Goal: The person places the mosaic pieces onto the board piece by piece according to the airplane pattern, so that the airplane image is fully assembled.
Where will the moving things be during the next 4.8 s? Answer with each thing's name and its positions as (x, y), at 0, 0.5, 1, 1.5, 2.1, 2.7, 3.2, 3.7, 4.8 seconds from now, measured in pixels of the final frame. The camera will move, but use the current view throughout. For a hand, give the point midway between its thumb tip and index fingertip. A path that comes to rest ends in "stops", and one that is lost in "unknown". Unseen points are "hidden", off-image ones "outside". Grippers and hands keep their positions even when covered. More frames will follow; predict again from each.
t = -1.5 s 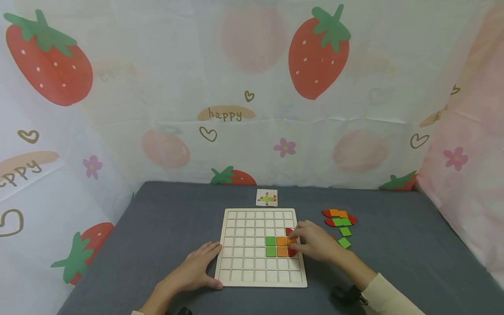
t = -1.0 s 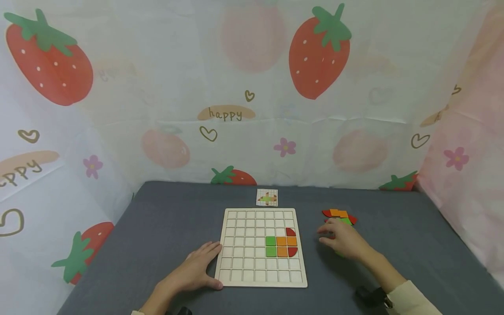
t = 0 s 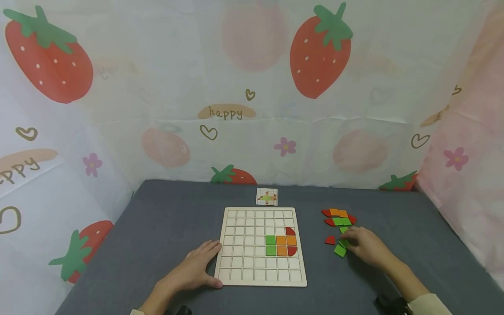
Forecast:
green square tile: (345, 243) (348, 245) (348, 244) (345, 238) (323, 234) (298, 231) (281, 234) (267, 236) (260, 240)
right hand: (333, 240) (336, 242) (337, 241) (334, 235) (314, 230) (291, 227) (275, 230) (262, 231) (254, 236)

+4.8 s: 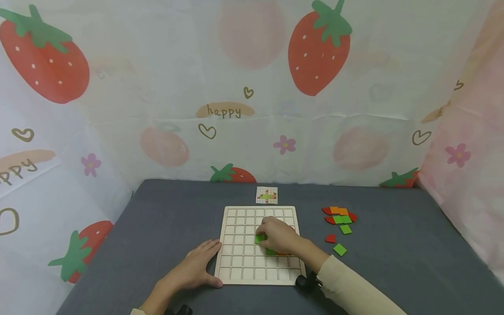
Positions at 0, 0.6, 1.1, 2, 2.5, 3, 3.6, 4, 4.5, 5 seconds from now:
green square tile: (340, 249) (340, 249) (340, 249) (340, 249) (340, 249) (338, 248) (337, 249) (334, 246) (314, 239) (297, 234)
right hand: (254, 235) (254, 235) (255, 233) (303, 231) (325, 238) (330, 248) (326, 246) (325, 244) (307, 236) (290, 230)

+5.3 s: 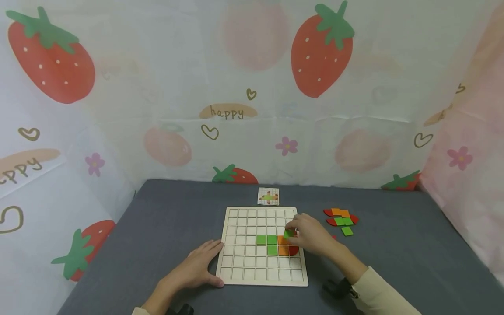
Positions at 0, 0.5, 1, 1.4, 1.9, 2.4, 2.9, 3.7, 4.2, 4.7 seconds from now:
green square tile: (287, 234) (275, 237) (264, 244) (261, 247) stops
right hand: (281, 231) (269, 235) (260, 240) (257, 244) (257, 244) (268, 235) (294, 224) (327, 222) (334, 227) (336, 228)

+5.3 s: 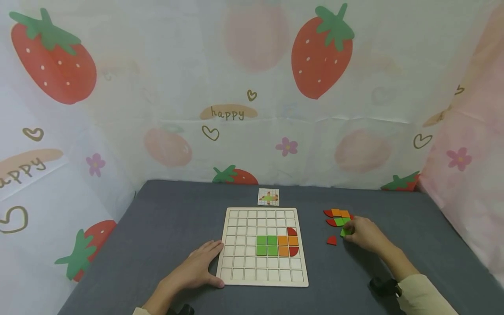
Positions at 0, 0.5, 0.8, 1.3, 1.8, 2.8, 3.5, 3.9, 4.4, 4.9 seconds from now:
green square tile: (345, 233) (331, 229) (323, 229) (311, 226) (297, 223) (272, 229) (259, 232) (252, 236) stops
right hand: (334, 229) (322, 225) (314, 226) (303, 223) (290, 220) (266, 226) (254, 228) (248, 233) stops

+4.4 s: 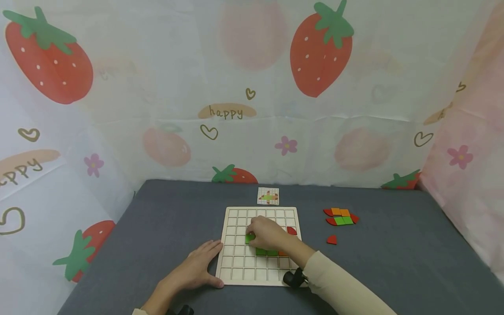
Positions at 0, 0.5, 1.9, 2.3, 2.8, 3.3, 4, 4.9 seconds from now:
green square tile: (347, 220) (347, 220) (347, 220) (347, 220) (347, 220) (347, 221) (346, 222) (323, 222)
right hand: (246, 235) (247, 235) (307, 215) (325, 215) (336, 218) (337, 220) (335, 221) (312, 219)

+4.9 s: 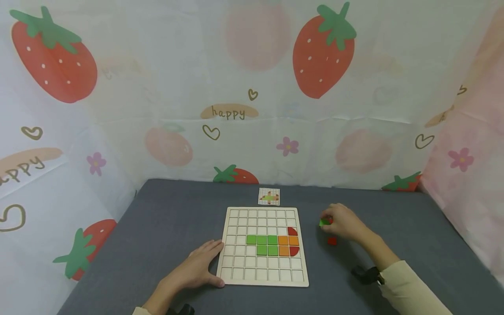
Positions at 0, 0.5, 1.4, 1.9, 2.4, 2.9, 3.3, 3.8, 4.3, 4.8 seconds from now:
green square tile: (324, 222) (301, 225) (269, 235) (256, 240) (251, 245) (250, 248) stops
right hand: (313, 220) (293, 222) (261, 233) (250, 238) (246, 243) (245, 245) (246, 244) (265, 228) (298, 215) (326, 211)

